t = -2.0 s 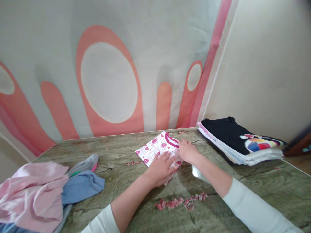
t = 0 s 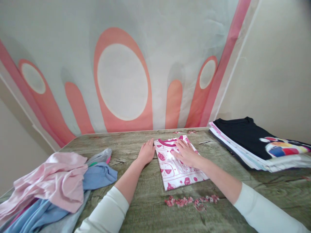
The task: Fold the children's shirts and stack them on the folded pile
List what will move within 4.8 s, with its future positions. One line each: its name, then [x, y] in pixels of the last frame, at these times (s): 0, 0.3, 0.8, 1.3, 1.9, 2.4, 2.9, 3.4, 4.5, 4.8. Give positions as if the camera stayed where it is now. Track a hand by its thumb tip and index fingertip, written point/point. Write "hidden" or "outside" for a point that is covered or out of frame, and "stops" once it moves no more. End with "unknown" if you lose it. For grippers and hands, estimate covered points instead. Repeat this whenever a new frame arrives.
left hand: [155, 147]/[154, 139] [151, 146]/[152, 140] [151, 148]/[154, 148] [155, 149]/[154, 151] [157, 148]/[155, 148] [158, 142]/[158, 151] [161, 146]/[158, 151] [158, 140]/[155, 152] [158, 136]/[160, 147] [160, 150]/[160, 149]

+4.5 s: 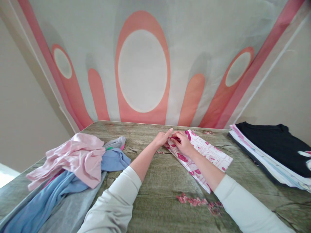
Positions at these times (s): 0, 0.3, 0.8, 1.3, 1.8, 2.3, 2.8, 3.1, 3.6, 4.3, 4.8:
white shirt with pink print: [197, 157] [197, 156] [197, 156] [197, 156] [197, 156] [197, 156] [200, 159] [199, 159] [195, 157] [193, 162] [190, 159]
left hand: [173, 129]/[173, 141] [174, 144]/[174, 143] [170, 143]/[172, 139] [168, 145]/[168, 139] [169, 141]/[170, 141] [173, 140]/[176, 141] [180, 149]/[180, 141] [179, 149]/[172, 137] [185, 152]/[179, 140] [183, 156]/[184, 148] [199, 179]/[200, 165]
right hand: [172, 139]/[172, 139] [173, 138]/[173, 136] [175, 136]/[174, 135] [178, 139]/[173, 139] [175, 162]/[169, 149] [174, 163]/[170, 150] [179, 173]/[172, 162] [188, 149]/[187, 139] [187, 148]/[188, 140] [195, 153]/[186, 146] [196, 152]/[198, 143]

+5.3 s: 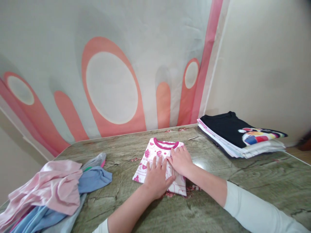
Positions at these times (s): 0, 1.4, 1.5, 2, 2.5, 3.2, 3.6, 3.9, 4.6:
white shirt with pink print: [162, 164] [152, 154] [152, 154] [152, 154] [153, 154] [154, 156] [177, 158] stops
left hand: [175, 176]/[167, 159] [173, 175]/[175, 161] [174, 179]/[176, 163] [173, 185]/[172, 160] [172, 175]/[174, 159] [149, 159]/[141, 151] [170, 178]/[168, 171] [154, 169]/[149, 164] [156, 170]/[154, 165]
right hand: [167, 156]/[172, 148] [184, 143]/[174, 137] [186, 147]/[173, 141] [185, 148]/[173, 143] [183, 144]/[176, 139] [165, 163]/[166, 152] [187, 141]/[188, 139] [186, 141]/[188, 138] [177, 135]/[177, 136]

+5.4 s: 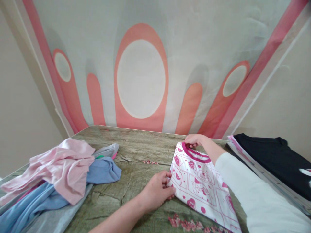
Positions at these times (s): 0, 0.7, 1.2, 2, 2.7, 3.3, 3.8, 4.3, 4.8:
left hand: [174, 193]/[174, 181] [170, 192]/[170, 174] [171, 195]/[173, 173] [170, 191]/[171, 174] [172, 192]/[174, 179] [171, 189]/[172, 186] [168, 196]/[171, 191] [187, 177]/[186, 164] [192, 181]/[187, 163]
right hand: [184, 146]/[186, 147] [189, 149]/[185, 151] [188, 149]/[183, 149] [176, 146]/[180, 148] [179, 146]/[181, 150] [179, 145]/[178, 143] [178, 146]/[177, 144] [190, 149]/[184, 143] [190, 168]/[190, 154]

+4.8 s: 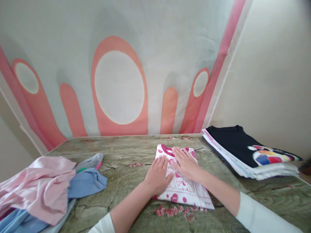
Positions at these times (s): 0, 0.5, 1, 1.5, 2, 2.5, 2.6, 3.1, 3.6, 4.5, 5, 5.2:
white shirt with pink print: [180, 173] [177, 172] [171, 168] [166, 166] [168, 163] [168, 162] [168, 162] [169, 161] [168, 162] [177, 167] stops
left hand: [174, 174]/[169, 160] [172, 162]/[169, 150] [166, 159]/[162, 148] [167, 161]/[166, 151] [164, 158]/[163, 149] [182, 181]/[181, 164] [184, 184]/[180, 164] [175, 186]/[178, 162] [152, 155]/[150, 148] [148, 151]/[150, 148] [152, 153]/[152, 150] [148, 151]/[150, 148]
right hand: [172, 163]/[172, 151] [180, 163]/[179, 151] [191, 150]/[192, 143] [170, 179]/[170, 161] [182, 164]/[183, 154] [184, 163]/[185, 154] [183, 164]/[183, 154] [177, 177]/[175, 159] [177, 181]/[174, 160] [178, 172]/[174, 167] [171, 193]/[164, 174] [175, 190]/[166, 178]

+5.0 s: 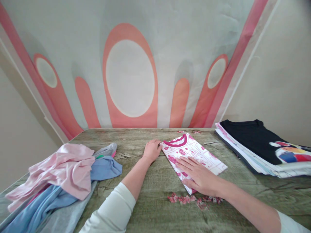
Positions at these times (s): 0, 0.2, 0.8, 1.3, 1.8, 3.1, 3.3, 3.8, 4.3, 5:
white shirt with pink print: [190, 159] [189, 159] [193, 160] [187, 152] [179, 148] [186, 148] [186, 148] [187, 148] [185, 154] [181, 159]
left hand: [162, 145]/[162, 143] [158, 142]/[160, 141] [161, 145]/[165, 143] [159, 143]/[162, 141] [163, 145]/[165, 146] [166, 149]/[168, 146] [163, 149]/[165, 146] [175, 154]/[176, 149] [186, 161]/[185, 153] [187, 170]/[184, 154]
right hand: [184, 183]/[175, 164] [187, 180]/[178, 169] [206, 157]/[213, 157] [201, 155]/[201, 150] [189, 166]/[185, 157] [193, 161]/[188, 150] unknown

